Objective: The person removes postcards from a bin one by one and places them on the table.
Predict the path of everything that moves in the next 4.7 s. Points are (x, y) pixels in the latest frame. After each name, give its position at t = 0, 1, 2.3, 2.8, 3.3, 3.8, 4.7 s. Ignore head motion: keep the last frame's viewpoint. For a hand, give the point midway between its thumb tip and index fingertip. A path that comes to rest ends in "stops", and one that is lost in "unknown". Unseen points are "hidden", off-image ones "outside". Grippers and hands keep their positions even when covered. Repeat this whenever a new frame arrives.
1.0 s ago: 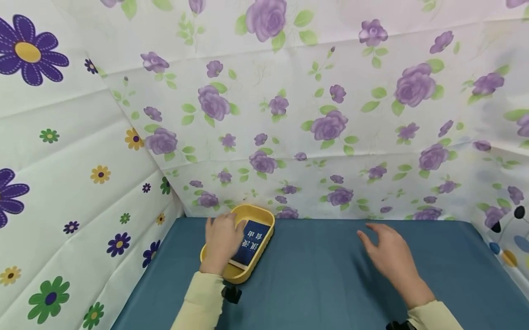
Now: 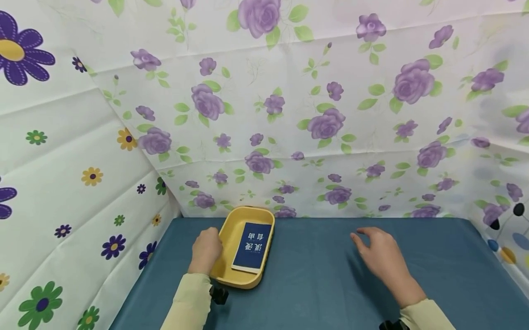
yellow plastic bin: (244, 247) (255, 247) stops
left hand: (216, 238) (228, 241) stops
right hand: (347, 231) (327, 227) (262, 249) (257, 242) (255, 246) (258, 241) (264, 234)

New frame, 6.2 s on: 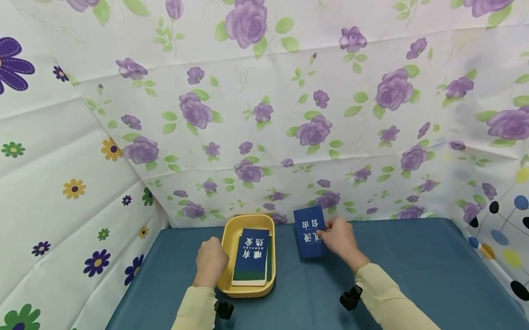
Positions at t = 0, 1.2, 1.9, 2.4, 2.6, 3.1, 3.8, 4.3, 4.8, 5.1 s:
blue postcard with white characters: (311, 232) (312, 245) stops
right hand: (319, 230) (318, 244) (316, 248) (317, 248) (315, 244) (285, 233) (250, 245) (246, 251) (246, 256) (246, 258)

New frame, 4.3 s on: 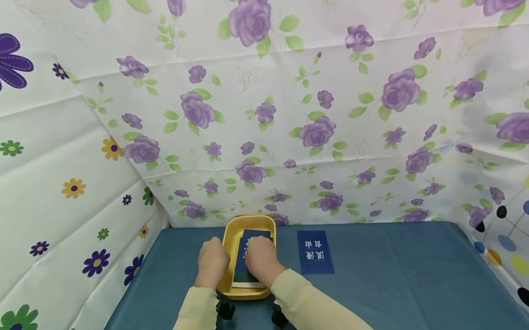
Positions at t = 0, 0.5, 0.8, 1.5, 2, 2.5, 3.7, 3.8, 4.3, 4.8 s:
blue postcard with bold white characters: (251, 250) (252, 256) (251, 260) (250, 261) (253, 254) (261, 235) (324, 234) (325, 238) (328, 246) (327, 248)
right hand: (246, 252) (247, 257) (247, 259) (250, 255) (256, 247) (270, 231) (332, 231) (333, 233) (334, 242) (332, 246)

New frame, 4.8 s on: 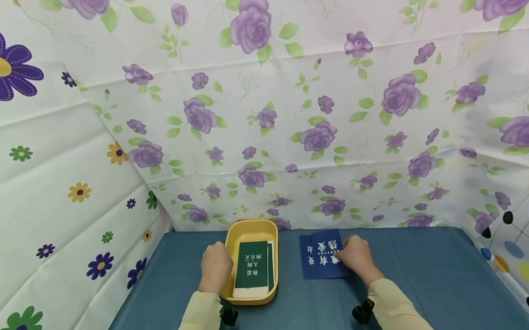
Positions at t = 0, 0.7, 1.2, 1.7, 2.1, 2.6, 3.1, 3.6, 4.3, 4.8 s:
right hand: (335, 250) (333, 253) (333, 255) (334, 249) (319, 240) (282, 240) (247, 248) (242, 263) (250, 264) (251, 268)

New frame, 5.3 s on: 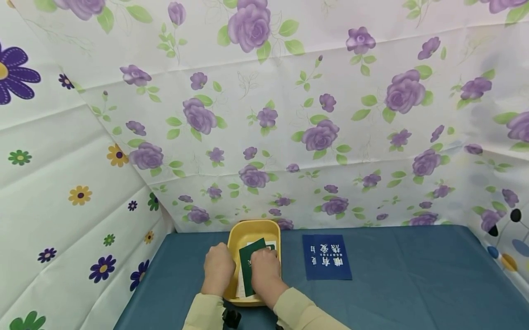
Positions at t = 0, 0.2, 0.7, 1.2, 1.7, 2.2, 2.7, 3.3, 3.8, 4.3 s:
green postcard with white characters: (255, 266) (255, 266) (253, 266) (254, 263) (253, 260) (262, 241) (292, 227) (327, 229) (339, 240) (340, 248)
right hand: (256, 262) (257, 262) (259, 257) (261, 253) (260, 252) (269, 236) (299, 225) (333, 229) (347, 238) (347, 246)

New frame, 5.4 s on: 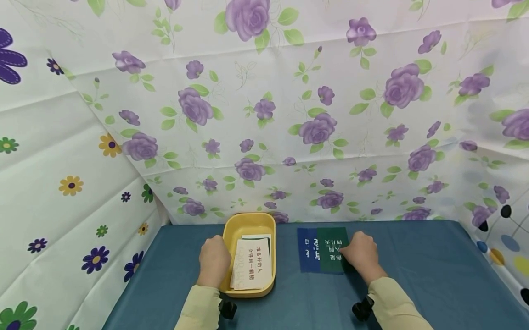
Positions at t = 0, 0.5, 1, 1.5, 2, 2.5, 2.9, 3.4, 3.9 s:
right hand: (339, 249) (337, 243) (306, 233) (273, 232) (250, 239) (239, 259) (248, 256) (248, 261) (251, 251)

